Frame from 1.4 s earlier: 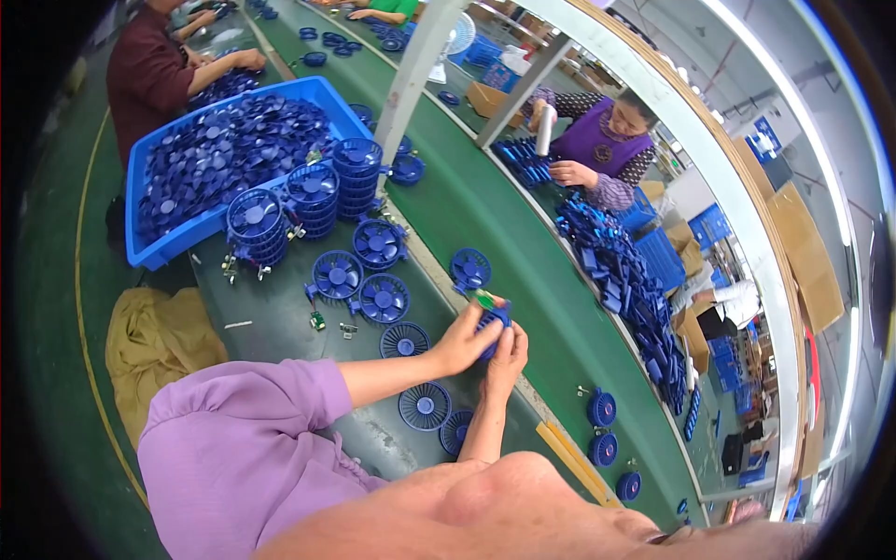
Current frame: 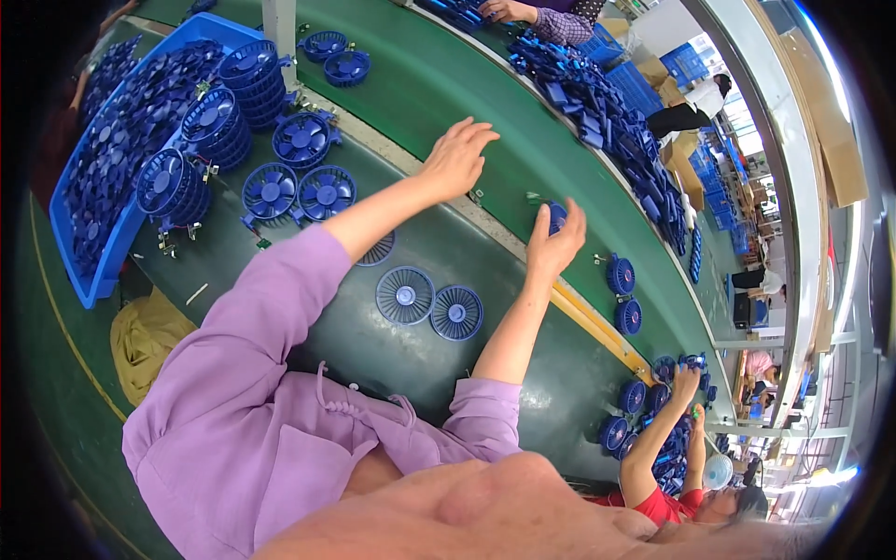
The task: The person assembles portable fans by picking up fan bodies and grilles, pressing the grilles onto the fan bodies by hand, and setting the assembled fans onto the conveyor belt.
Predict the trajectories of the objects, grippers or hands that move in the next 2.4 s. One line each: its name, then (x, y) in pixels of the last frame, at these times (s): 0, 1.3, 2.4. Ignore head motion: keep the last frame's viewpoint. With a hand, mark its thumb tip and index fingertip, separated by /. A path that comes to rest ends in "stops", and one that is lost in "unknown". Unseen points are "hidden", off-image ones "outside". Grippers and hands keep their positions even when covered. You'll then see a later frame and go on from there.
blue fan with grille: (553, 218) (583, 269) (583, 269)
blue fan body: hidden (454, 200) (529, 209)
round blue fan grille: (405, 295) (448, 205) (527, 207)
left hand: (478, 161)/(494, 135) (431, 160)/(457, 179) (441, 140)/(438, 112)
right hand: (536, 206)/(560, 199) (425, 221)/(455, 207) (510, 198)/(542, 186)

